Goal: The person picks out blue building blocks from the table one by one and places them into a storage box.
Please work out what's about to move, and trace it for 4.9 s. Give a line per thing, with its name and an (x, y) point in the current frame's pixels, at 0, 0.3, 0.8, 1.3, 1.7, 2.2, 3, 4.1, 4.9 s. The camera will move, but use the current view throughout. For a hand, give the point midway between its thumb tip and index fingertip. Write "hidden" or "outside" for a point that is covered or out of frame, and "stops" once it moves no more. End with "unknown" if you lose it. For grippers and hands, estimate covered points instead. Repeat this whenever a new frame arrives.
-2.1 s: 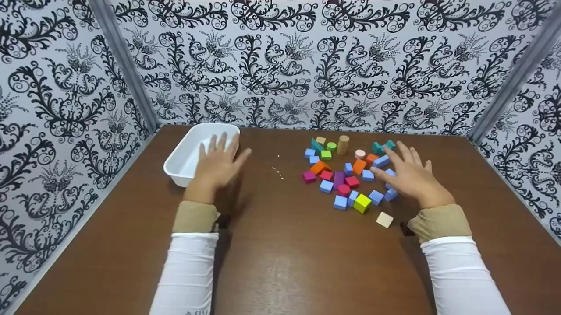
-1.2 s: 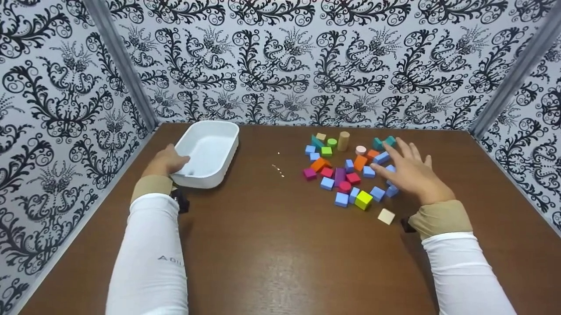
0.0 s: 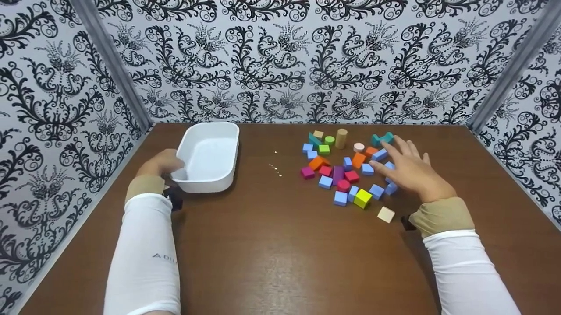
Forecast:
white plastic storage box: (208, 157) (210, 158) (217, 164) (223, 169) (231, 169) (252, 171) (267, 175) (268, 175) (271, 179)
blue cube with green mark: hidden hidden hidden hidden hidden hidden hidden (409, 170) (414, 181)
left hand: (187, 169) (191, 169) (193, 174) (200, 168) (209, 174) (230, 177) (244, 170) (243, 170) (249, 170)

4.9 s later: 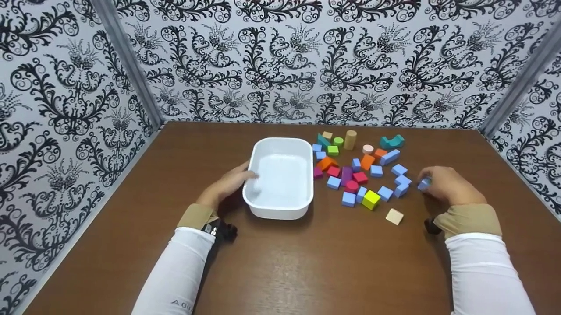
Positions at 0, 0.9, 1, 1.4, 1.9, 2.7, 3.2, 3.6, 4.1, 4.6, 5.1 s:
blue cube with green mark: (424, 184) (389, 160) (378, 161) (346, 160) (299, 162) (279, 188) (280, 193) stops
right hand: (425, 188) (384, 162) (374, 162) (343, 163) (296, 166) (276, 191) (277, 196) (279, 200) (279, 198) stops

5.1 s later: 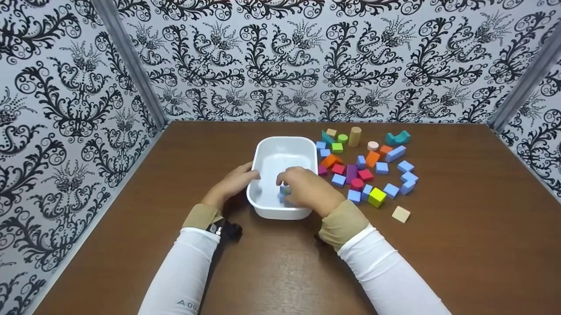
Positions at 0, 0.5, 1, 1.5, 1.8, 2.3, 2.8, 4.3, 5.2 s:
light blue block: (338, 180) (338, 180) (338, 180) (338, 180) (338, 180) (336, 181) (334, 180) (332, 179) (328, 166)
right hand: (283, 193) (297, 171) (323, 158) (335, 167) (335, 172) (337, 178) (337, 181) (335, 184) (331, 167)

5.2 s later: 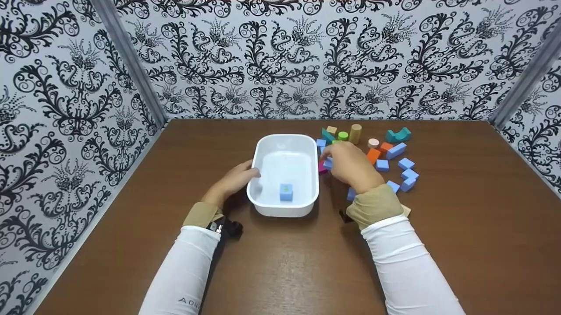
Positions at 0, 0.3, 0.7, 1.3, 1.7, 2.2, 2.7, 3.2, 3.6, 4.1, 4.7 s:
light blue block: (328, 164) (322, 162) (309, 162) (288, 174) (284, 182) (284, 186) (287, 183) (292, 180) (291, 187) (290, 192) (292, 193)
right hand: (331, 165) (322, 164) (307, 166) (286, 178) (282, 185) (285, 189) (286, 187) (292, 184) (292, 190) stops

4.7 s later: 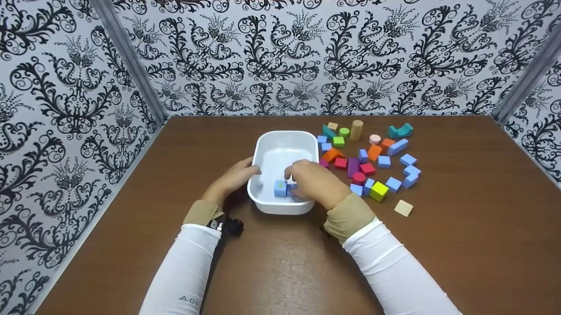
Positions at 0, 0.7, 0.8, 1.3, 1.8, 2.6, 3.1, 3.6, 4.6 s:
light blue block: (357, 189) (357, 189) (357, 189) (357, 189) (357, 189) (357, 189) (357, 189) (352, 194) (335, 185)
right hand: (291, 188) (306, 162) (311, 161) (323, 170) (336, 178) (339, 177) (352, 192) (357, 195) (337, 185)

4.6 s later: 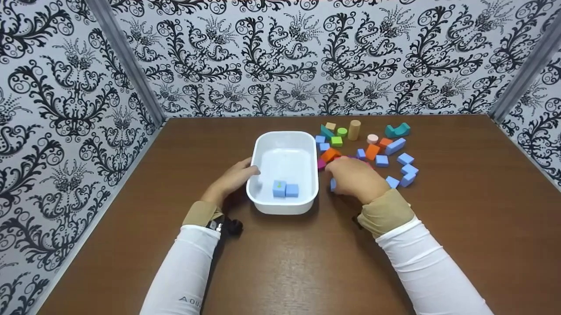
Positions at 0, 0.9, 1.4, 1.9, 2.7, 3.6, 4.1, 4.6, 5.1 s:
light blue block: (333, 185) (315, 164) (301, 172) (297, 178) (291, 186) stops
right hand: (336, 185) (312, 166) (297, 176) (296, 184) (293, 189) (292, 190) (290, 189) (290, 181) (308, 166)

